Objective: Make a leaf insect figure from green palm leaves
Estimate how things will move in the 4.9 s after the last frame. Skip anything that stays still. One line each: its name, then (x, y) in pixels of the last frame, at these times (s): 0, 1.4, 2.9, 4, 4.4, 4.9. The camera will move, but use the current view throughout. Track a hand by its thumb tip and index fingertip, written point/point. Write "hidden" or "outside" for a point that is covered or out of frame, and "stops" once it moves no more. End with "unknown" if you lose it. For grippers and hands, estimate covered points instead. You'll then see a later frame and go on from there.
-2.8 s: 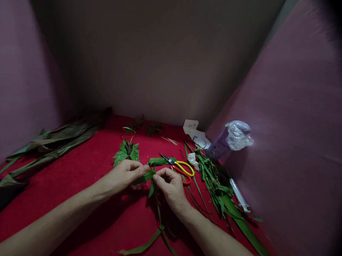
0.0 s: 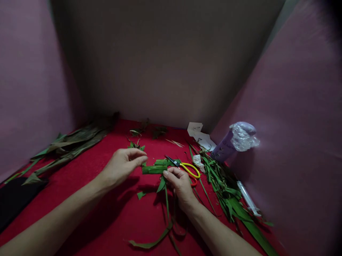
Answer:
woven leaf body with long trailing strips: (165, 175) (166, 174) (161, 176) (158, 177) stops
wide green palm leaf strip: (154, 170) (155, 168) (157, 170) (152, 176) stops
winged green leaf insect figure: (136, 146) (135, 155) (127, 153) stops
left hand: (147, 158)/(147, 158) (130, 161)/(127, 153) (161, 173)/(159, 167) (158, 176)/(155, 175) (159, 171)/(155, 174) (158, 171)/(155, 172)
right hand: (164, 172)/(166, 177) (164, 172)/(166, 177) (160, 175)/(162, 181) (159, 178)/(162, 184) stops

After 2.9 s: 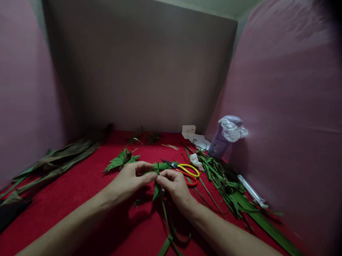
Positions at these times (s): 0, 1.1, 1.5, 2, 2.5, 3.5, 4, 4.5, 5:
wide green palm leaf strip: (152, 171) (148, 178) (147, 180) (147, 180) (148, 179) (151, 179) (153, 173) (148, 174) (150, 178)
left hand: (156, 173)/(155, 169) (154, 177)/(151, 177) (154, 172)/(151, 176) (153, 171)/(150, 175) (154, 173)/(150, 174) (154, 179)/(149, 178) (154, 169)/(151, 174) (151, 178)/(148, 175) (152, 182)/(148, 177)

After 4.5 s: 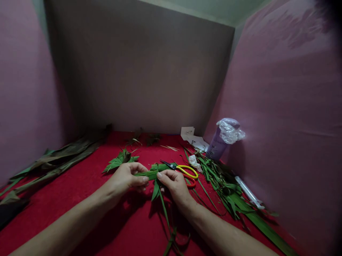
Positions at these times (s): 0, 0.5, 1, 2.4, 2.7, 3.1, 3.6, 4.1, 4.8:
woven leaf body with long trailing strips: (158, 179) (155, 184) (162, 174) stops
wide green palm leaf strip: (148, 175) (150, 179) (155, 168) (153, 169) (153, 167) stops
left hand: (151, 179)/(148, 176) (151, 183)/(148, 178) (146, 165)/(145, 167) (151, 177)/(142, 171) (153, 174)/(142, 168) (155, 175)/(147, 169) (155, 174)/(150, 168) (154, 173)/(150, 169) (150, 172)/(151, 175)
right hand: (157, 174)/(159, 181) (156, 181)/(163, 184) (162, 172)/(166, 177) (162, 179)/(161, 183) (163, 173)/(162, 177) (163, 172)/(163, 175) (162, 172)/(162, 176) (162, 173)/(164, 177) (162, 173)/(167, 180)

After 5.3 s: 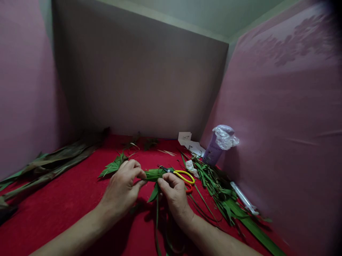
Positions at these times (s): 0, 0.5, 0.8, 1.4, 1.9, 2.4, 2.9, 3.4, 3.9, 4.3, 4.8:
woven leaf body with long trailing strips: (159, 179) (153, 185) (153, 181) (152, 180) (151, 190) stops
wide green palm leaf strip: (152, 174) (145, 181) (145, 180) (138, 159) (157, 170) (152, 175) stops
left hand: (145, 177)/(145, 182) (150, 184)/(151, 181) (150, 174)/(150, 178) (136, 163)/(134, 159) (150, 178)/(152, 175) (146, 177)/(147, 173) (148, 173)/(144, 162) (147, 174)/(144, 168) (149, 173)/(145, 173) stops
right hand: (158, 179)/(163, 185) (153, 186)/(155, 192) (150, 187)/(151, 182) (152, 182)/(154, 174) (165, 172)/(164, 168) (162, 177)/(165, 172) (161, 179)/(163, 174) (160, 179)/(162, 174) (161, 179)/(163, 173) (160, 178)/(162, 170) (158, 179)/(161, 179)

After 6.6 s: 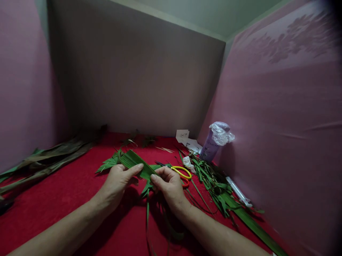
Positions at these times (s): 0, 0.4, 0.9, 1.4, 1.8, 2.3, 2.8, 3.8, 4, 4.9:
wide green palm leaf strip: (139, 166) (140, 165) (132, 159) (126, 154) (119, 149) (126, 152) (125, 151) (125, 151) (125, 151) (128, 153)
scissors with yellow and red handles: (176, 171) (176, 171) (173, 168) (165, 169) (161, 179) (160, 183) stops
left hand: (145, 165)/(144, 168) (144, 165)/(142, 168) (137, 159)/(131, 165) (129, 154)/(125, 158) (123, 148)/(119, 153) (129, 151)/(126, 155) (129, 151)/(126, 155) (129, 151)/(127, 154) (129, 151)/(127, 154) (131, 152)/(129, 157)
right hand: (151, 175)/(154, 176) (153, 172)/(154, 177) (178, 178)/(177, 174) (165, 181)/(162, 160) (159, 201)/(157, 179) (153, 199)/(155, 183) (153, 199)/(154, 182) (151, 196)/(155, 182) (151, 193)/(155, 181) (150, 195)/(153, 182)

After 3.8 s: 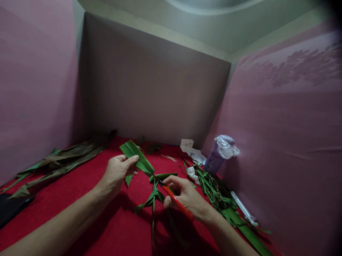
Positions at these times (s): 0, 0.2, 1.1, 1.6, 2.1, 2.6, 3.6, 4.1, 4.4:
wide green palm leaf strip: (137, 157) (137, 157) (139, 159) (139, 159) (141, 160) (142, 160) (133, 152) (151, 183) (147, 220)
scissors with yellow and red handles: (168, 191) (168, 191) (167, 191) (166, 192) (166, 192) (166, 193) (163, 194) (182, 173) (178, 179)
left hand: (141, 157)/(138, 160) (141, 157)/(138, 160) (143, 158)/(140, 163) (142, 158)/(139, 163) (143, 159)/(140, 163) (145, 160)/(141, 165) (137, 152)/(132, 155) (152, 174)/(151, 178) (150, 214)/(153, 219)
right hand: (161, 203)/(163, 189) (161, 199)/(163, 189) (159, 202)/(161, 189) (157, 203)/(160, 189) (158, 201)/(160, 190) (158, 200)/(161, 190) (157, 213)/(158, 191) (180, 170)/(176, 166) (177, 182)/(174, 175)

